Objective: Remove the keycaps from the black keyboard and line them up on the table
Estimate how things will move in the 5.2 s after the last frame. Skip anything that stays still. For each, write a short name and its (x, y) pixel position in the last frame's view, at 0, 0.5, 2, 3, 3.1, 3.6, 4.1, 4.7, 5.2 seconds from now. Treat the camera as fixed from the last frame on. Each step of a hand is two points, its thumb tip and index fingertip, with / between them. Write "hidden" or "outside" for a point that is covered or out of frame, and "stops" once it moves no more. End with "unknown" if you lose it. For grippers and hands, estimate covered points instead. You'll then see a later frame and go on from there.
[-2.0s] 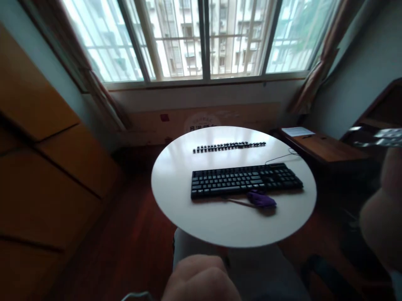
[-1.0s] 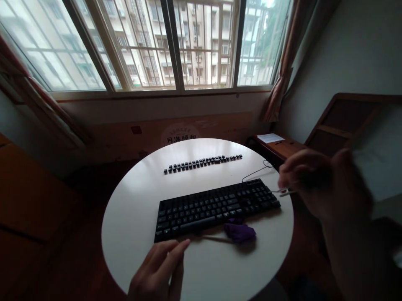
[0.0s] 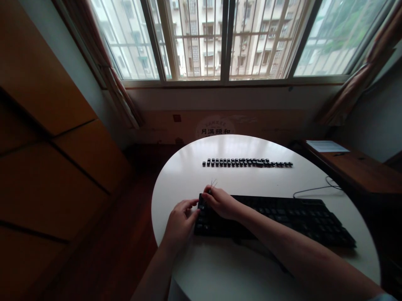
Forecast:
wire keycap puller: (209, 191) (207, 196) (222, 182) (227, 182) (223, 191) (220, 193) (216, 200) (232, 183) (230, 184)
wide black keycap: hidden (200, 204) (197, 166) stops
small black keycap: hidden hidden hidden hidden hidden hidden hidden (218, 187) (203, 162)
left hand: (198, 210)/(200, 201) (200, 209)/(204, 203) (196, 167)/(197, 163) (198, 168)/(199, 166) (198, 168)/(199, 166) (198, 168)/(199, 163) (196, 161)/(199, 162) (216, 192)/(219, 188) (203, 164)/(206, 162)
right hand: (201, 196)/(203, 200) (200, 205)/(201, 204) (217, 182)/(215, 185) (221, 181)/(223, 189) (217, 189)/(219, 197) (213, 194)/(215, 201) (210, 206)/(212, 207) (228, 181)/(226, 186) (225, 181)/(224, 188)

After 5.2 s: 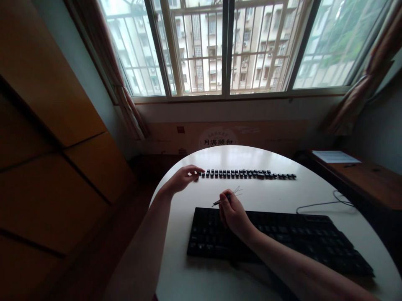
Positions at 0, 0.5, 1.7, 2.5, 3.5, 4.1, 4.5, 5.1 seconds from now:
wire keycap puller: (227, 197) (221, 200) (226, 199) (216, 220) (244, 191) (263, 208) stops
small black keycap: hidden hidden hidden hidden (214, 182) (207, 174) (208, 177) (206, 178)
left hand: (201, 175)/(205, 174) (202, 177)/(205, 176) (210, 189)/(210, 188) (211, 220)/(212, 214) (215, 184)/(218, 180) (207, 174)/(210, 171) (208, 179)/(212, 176) (206, 179)/(209, 177)
right hand: (221, 194)/(222, 201) (215, 201)/(216, 208) (219, 199)/(219, 205) (210, 225)/(212, 225) (234, 191)/(238, 194) (254, 207)/(255, 211) stops

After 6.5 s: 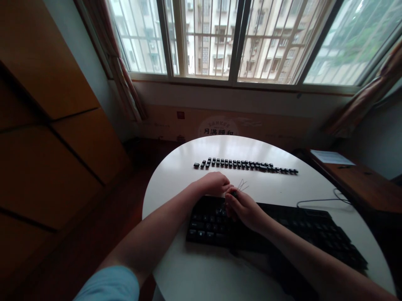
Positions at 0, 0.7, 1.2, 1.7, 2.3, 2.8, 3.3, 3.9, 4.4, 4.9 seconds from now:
wire keycap puller: (234, 195) (232, 204) (259, 181) (255, 184) (255, 184) (254, 186) (257, 184) (237, 196) (242, 199) (264, 177)
small black keycap: hidden hidden (239, 186) (240, 187) (213, 161) (214, 164) stops
left hand: (233, 187)/(226, 191) (238, 189)/(229, 194) (238, 182)/(241, 179) (239, 189)/(242, 181) (212, 164)/(215, 162) (212, 167)/(216, 166) (214, 164)/(216, 163) (237, 186)/(231, 191) (237, 187)/(231, 192) (246, 189)/(245, 187)
right hand: (225, 197)/(227, 202) (221, 209)/(224, 210) (252, 178)/(249, 184) (245, 182)/(247, 187) (245, 182)/(247, 188) (244, 186)/(246, 190) (247, 185)/(248, 190) (228, 201)/(231, 206) (233, 199)/(233, 203) (256, 173)/(254, 181)

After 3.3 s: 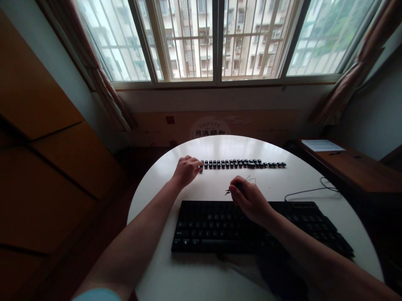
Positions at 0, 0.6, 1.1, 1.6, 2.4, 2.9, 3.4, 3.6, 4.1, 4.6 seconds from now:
wire keycap puller: (239, 186) (221, 200) (225, 202) (245, 178) (241, 181) (241, 180) (241, 181) (241, 181) (244, 180) (228, 200)
small black keycap: hidden hidden hidden (230, 185) (224, 186) (204, 157) (207, 169) (207, 168) (206, 168) (206, 172)
left hand: (201, 169)/(203, 167) (225, 189)/(220, 194) (224, 189)/(220, 195) (230, 191)/(230, 189) (224, 187)/(228, 186) (204, 158)/(206, 156) (206, 170)/(209, 168) (205, 171)/(208, 169) (204, 169)/(207, 167) (231, 183)/(232, 179)
right hand: (229, 188)/(232, 192) (212, 206)/(216, 211) (216, 204)/(218, 208) (236, 174)/(237, 182) (231, 179)/(235, 186) (232, 180)/(238, 186) (230, 182)/(236, 187) (231, 182)/(236, 186) (232, 181)/(238, 187) (219, 204)/(223, 209)

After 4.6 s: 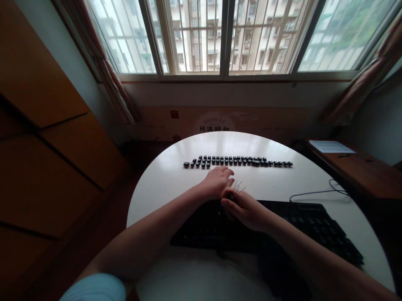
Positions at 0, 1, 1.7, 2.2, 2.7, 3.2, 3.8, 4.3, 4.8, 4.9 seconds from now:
wire keycap puller: (230, 196) (248, 181) (249, 175) (248, 175) (246, 177) (246, 177) (273, 170) (243, 195) (235, 199) (234, 202)
small black keycap: hidden (230, 189) (235, 181) (212, 161) (213, 165) stops
left hand: (233, 180)/(235, 176) (236, 171)/(238, 178) (235, 183)/(237, 179) (211, 162)/(215, 163) (213, 166)/(215, 165) (211, 163)/(213, 162) (237, 189)/(236, 183) (234, 197)/(241, 198) (227, 190)/(222, 195) (228, 191)/(221, 196)
right hand: (221, 201)/(225, 205) (240, 177)/(239, 183) (241, 173)/(244, 178) (238, 174)/(242, 178) (235, 177)/(240, 182) (236, 177)/(240, 182) (270, 168)/(263, 172) (234, 201)/(232, 202) (227, 203)/(229, 207) (225, 206)/(228, 209)

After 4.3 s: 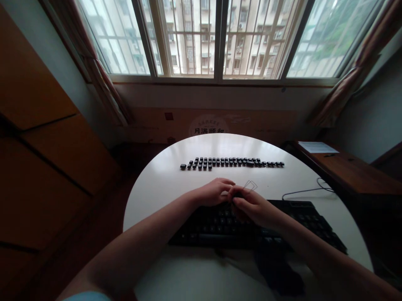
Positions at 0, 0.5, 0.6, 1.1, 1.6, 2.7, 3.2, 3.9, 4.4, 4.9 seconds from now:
wire keycap puller: (240, 195) (232, 199) (231, 202) (245, 194) (256, 192) (228, 166) (236, 163) (244, 195) (236, 206) (247, 203)
small black keycap: hidden hidden hidden (225, 200) (245, 183) (214, 169) stops
left hand: (231, 197)/(238, 198) (224, 191)/(219, 196) (225, 192)/(219, 197) (227, 188)/(220, 197) (229, 187)/(224, 194) (187, 154)/(191, 169) (195, 156)/(195, 171) (223, 202)/(212, 200) (222, 203)/(212, 200) (230, 198)/(223, 204)
right hand: (232, 200)/(230, 202) (225, 203)/(227, 207) (223, 206)/(226, 209) (238, 195)/(237, 200) (249, 190)/(244, 193) (215, 168)/(215, 167) (224, 158)/(220, 162) (231, 196)/(235, 206) (228, 205)/(230, 216) (240, 194)/(239, 207)

